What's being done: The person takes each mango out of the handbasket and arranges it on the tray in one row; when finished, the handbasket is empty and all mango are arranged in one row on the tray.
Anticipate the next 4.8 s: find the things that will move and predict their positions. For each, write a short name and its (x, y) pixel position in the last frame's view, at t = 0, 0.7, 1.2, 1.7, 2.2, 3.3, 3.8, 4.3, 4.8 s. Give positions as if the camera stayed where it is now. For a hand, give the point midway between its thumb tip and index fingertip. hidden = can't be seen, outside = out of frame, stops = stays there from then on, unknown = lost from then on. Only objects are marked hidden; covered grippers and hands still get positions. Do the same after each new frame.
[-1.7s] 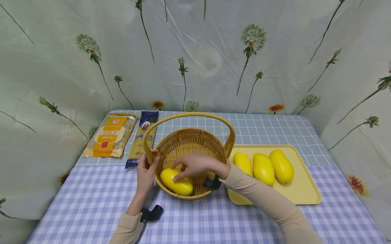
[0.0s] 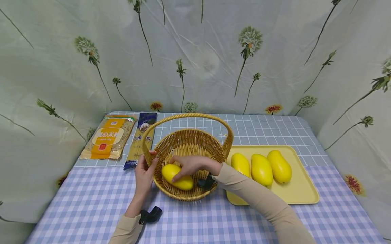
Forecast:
yellow mango: (177, 178) (178, 176) (181, 166) (185, 162) (193, 162) (242, 164) (271, 161) (294, 158) (301, 159)
right hand: (168, 175) (168, 173) (171, 163) (176, 156) (187, 156) (241, 157) (271, 154) (296, 150) (302, 150)

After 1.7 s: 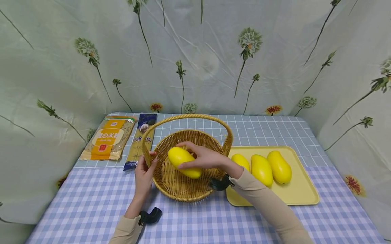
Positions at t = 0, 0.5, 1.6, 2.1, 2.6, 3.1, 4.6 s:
yellow mango: (185, 163) (193, 163) (242, 165) (270, 162) (294, 159) (301, 160) (297, 166)
right hand: (176, 157) (186, 156) (241, 158) (271, 155) (296, 151) (302, 150) (296, 155)

